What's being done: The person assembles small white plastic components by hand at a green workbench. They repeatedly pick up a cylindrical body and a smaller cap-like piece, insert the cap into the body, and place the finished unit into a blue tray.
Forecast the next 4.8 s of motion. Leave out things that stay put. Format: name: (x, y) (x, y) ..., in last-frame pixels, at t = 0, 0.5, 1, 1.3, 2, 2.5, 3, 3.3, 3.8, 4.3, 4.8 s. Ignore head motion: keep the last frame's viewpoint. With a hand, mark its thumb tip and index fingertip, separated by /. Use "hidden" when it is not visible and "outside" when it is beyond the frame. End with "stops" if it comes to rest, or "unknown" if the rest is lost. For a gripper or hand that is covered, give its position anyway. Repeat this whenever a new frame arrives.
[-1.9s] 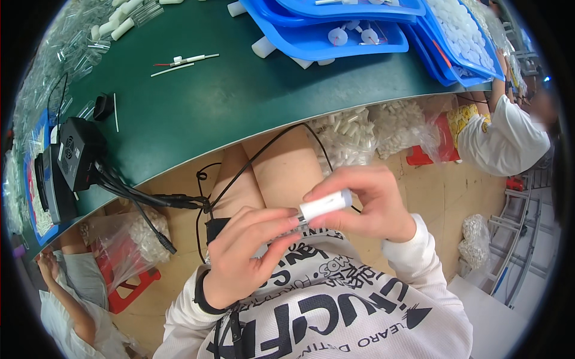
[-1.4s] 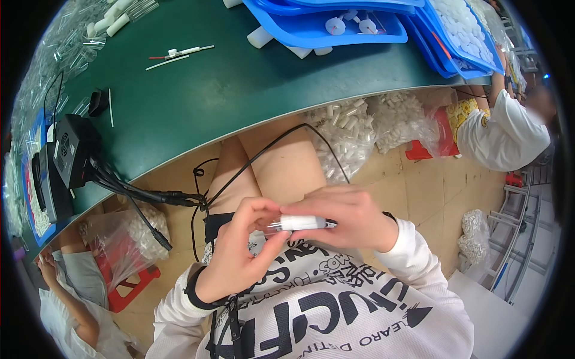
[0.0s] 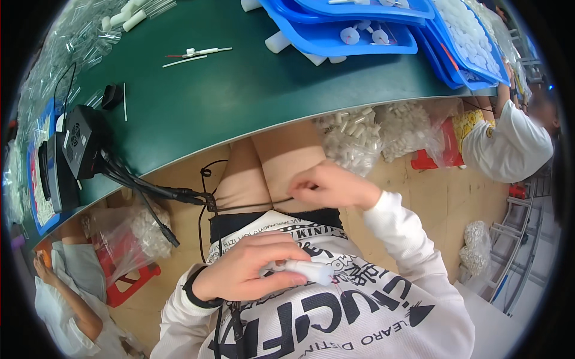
white cylinder with translucent cap: (310, 270) (308, 242) (304, 198) (300, 206) (301, 206) (293, 216) (273, 169) (266, 164) (267, 167) (263, 182) (257, 182)
clear plastic tube: (298, 268) (298, 242) (292, 202) (290, 208) (295, 209) (288, 219) (270, 174) (270, 172) (269, 170) (264, 184) (257, 184)
left hand: (297, 283)/(307, 263) (300, 255)/(307, 243) (296, 221)/(292, 190) (304, 216)/(292, 192) (292, 209)/(294, 194) (298, 217)/(294, 195) (272, 172)/(277, 163) (256, 152)/(267, 151) (254, 169)/(266, 155) (245, 179)/(260, 169) (240, 188)/(248, 170)
right hand: (299, 195)/(295, 191) (235, 172)/(238, 175) (335, 198)/(320, 176) (315, 216)/(312, 188) (314, 213)/(310, 190) (316, 220)/(313, 197) (364, 127)/(348, 120) (287, 181)/(279, 188) (265, 181)/(255, 168) (255, 193)/(250, 178) (260, 186)/(247, 217)

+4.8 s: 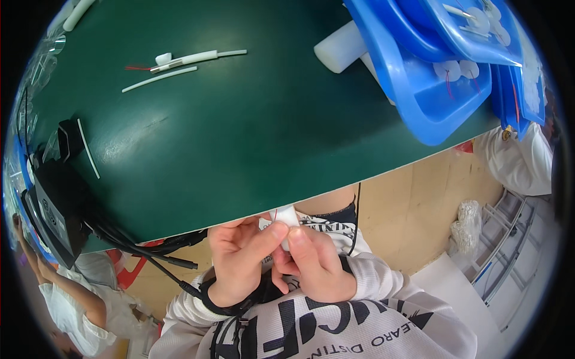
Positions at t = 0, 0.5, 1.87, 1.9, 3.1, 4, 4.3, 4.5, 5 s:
white cylinder with translucent cap: (286, 220) (285, 216) (280, 208) (279, 207) (277, 212) (332, 308) (326, 311) (320, 301) (326, 299)
clear plastic tube: (287, 223) (286, 218) (283, 217) (282, 216) (279, 216) (324, 310) (319, 313) (314, 303) (320, 300)
left hand: (267, 227)/(273, 199) (273, 224)/(280, 211) (275, 205)/(275, 196) (275, 205)/(275, 196) (273, 224)/(264, 195) (328, 307)/(329, 316) (321, 311)/(325, 314) (318, 299)/(316, 302) (318, 295)/(321, 302)
right hand: (292, 232)/(277, 260) (303, 220)/(276, 264) (300, 195)/(274, 243) (300, 196)/(270, 242) (271, 234)/(280, 221) (343, 307)/(352, 295) (350, 313)/(352, 302) (356, 297)/(346, 294) (346, 292)/(355, 292)

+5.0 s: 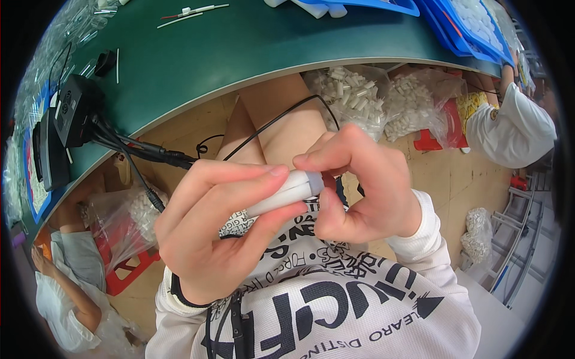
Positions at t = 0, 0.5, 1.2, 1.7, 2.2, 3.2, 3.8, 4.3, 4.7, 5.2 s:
white cylinder with translucent cap: (286, 191) (282, 188) (288, 206) (287, 215) (282, 193) (280, 201) (288, 225) (287, 211) (283, 211) (314, 179)
clear plastic tube: (279, 194) (274, 190) (279, 210) (280, 219) (275, 196) (273, 203) (279, 227) (279, 214) (275, 214) (306, 181)
left hand: (284, 207)/(273, 173) (283, 205)/(266, 167) (254, 230)/(263, 199) (256, 238)/(255, 217) (241, 223)/(222, 194) (265, 214)/(242, 204) (269, 232)/(247, 223) (278, 228)/(252, 222) (278, 225)/(255, 222) (290, 203)/(277, 175)
right hand: (314, 192)/(316, 167) (313, 211)/(307, 166) (308, 219)/(307, 177) (305, 228)/(309, 193) (303, 212)/(300, 164) (302, 223)/(300, 183) (307, 238)/(310, 201) (306, 223)/(310, 191) (301, 224)/(309, 193) (316, 194)/(317, 161)

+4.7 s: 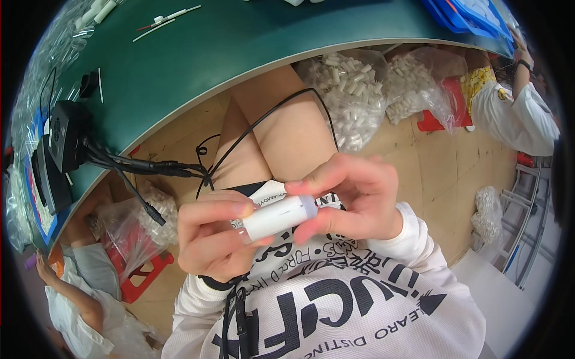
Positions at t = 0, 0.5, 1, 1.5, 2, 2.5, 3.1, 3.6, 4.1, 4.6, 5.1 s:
white cylinder with translucent cap: (279, 216) (311, 178) (291, 164) (291, 161) (296, 152) (341, 117) hidden hidden hidden hidden hidden
clear plastic tube: (270, 220) (303, 180) (283, 162) (284, 160) (288, 150) (334, 118) hidden hidden hidden hidden hidden
white cylindrical body: hidden hidden hidden hidden hidden hidden hidden hidden hidden outside (137, 122)
left hand: (276, 230)/(250, 230) (289, 203)/(272, 177) (269, 174)/(262, 159) (272, 177)/(261, 154) (275, 168)/(269, 140) (273, 165)/(272, 138) (124, 125)/(106, 88) outside (89, 27)/(76, 38) outside (194, 179)/(197, 148)
right hand: (298, 229)/(304, 196) (314, 194)/(313, 159) (291, 178)/(307, 154) (308, 179)/(308, 147) (303, 164)/(308, 130) (337, 124)/(347, 104) (357, 95)/(366, 77) (353, 126)/(356, 113) (352, 113)/(352, 103) (458, 59)/(424, 36) outside

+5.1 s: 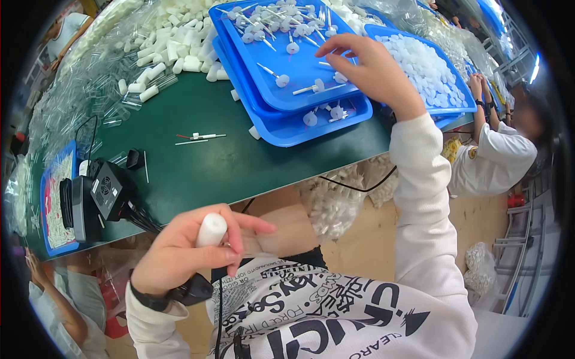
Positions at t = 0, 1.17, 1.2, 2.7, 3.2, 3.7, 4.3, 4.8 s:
white cylindrical body: (211, 231) (268, 252) (268, 251) (272, 264) (274, 271) (281, 265) (305, 241) (298, 248)
clear plastic tube: hidden (265, 232) (264, 232) (278, 287) (269, 298) (283, 295) (278, 244) (271, 249)
translucent cap with stem and wires: hidden (330, 248) (330, 250) (288, 255) (292, 263) (293, 260) (330, 239) (322, 244)
left hand: (237, 258)/(237, 246) (271, 259)/(260, 240) (269, 260)/(258, 240) (282, 279)/(288, 277) (282, 284)/(286, 296) (288, 282)/(291, 287) (272, 258)/(275, 233) (277, 260)/(276, 239)
right hand: (331, 60)/(323, 54) (317, 260)/(315, 243) (317, 263)/(315, 246) (296, 263)/(299, 252) (298, 277)/(297, 257) (290, 283)/(286, 260) (311, 248)/(318, 235) (307, 248)/(311, 239)

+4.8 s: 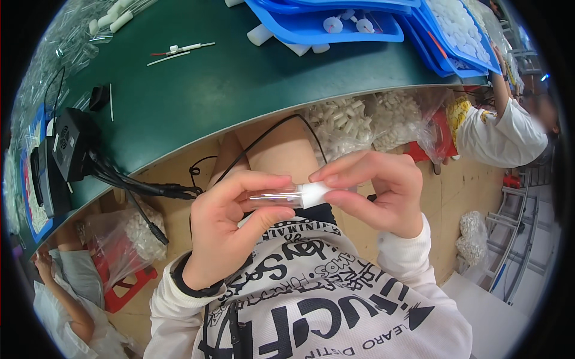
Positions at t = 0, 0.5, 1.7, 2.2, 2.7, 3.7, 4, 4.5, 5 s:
white cylindrical body: (316, 194) (309, 190) (288, 203) (284, 205) (286, 206) (294, 193) (295, 197) (277, 170) (291, 179)
clear plastic tube: (277, 197) (288, 195) (280, 205) (280, 207) (283, 208) (290, 195) (292, 198) (272, 172) (287, 180)
translucent cap with stem and wires: (350, 188) (340, 182) (304, 200) (311, 197) (304, 200) (312, 183) (311, 193) (302, 162) (306, 174)
left hand: (285, 211)/(283, 181) (285, 206)/(285, 180) (280, 208)/(284, 189) (294, 218)/(297, 198) (294, 218)/(291, 194) (293, 206)/(296, 166) (284, 205)/(297, 168) (281, 187)/(279, 158) (282, 190)/(283, 167)
right hand: (328, 194)/(335, 182) (320, 197)/(321, 181) (314, 203)/(308, 185) (316, 211)/(308, 180) (312, 204)/(303, 186) (312, 200)/(310, 165) (311, 202)/(305, 172) (301, 178)/(301, 146) (302, 193)/(299, 162)

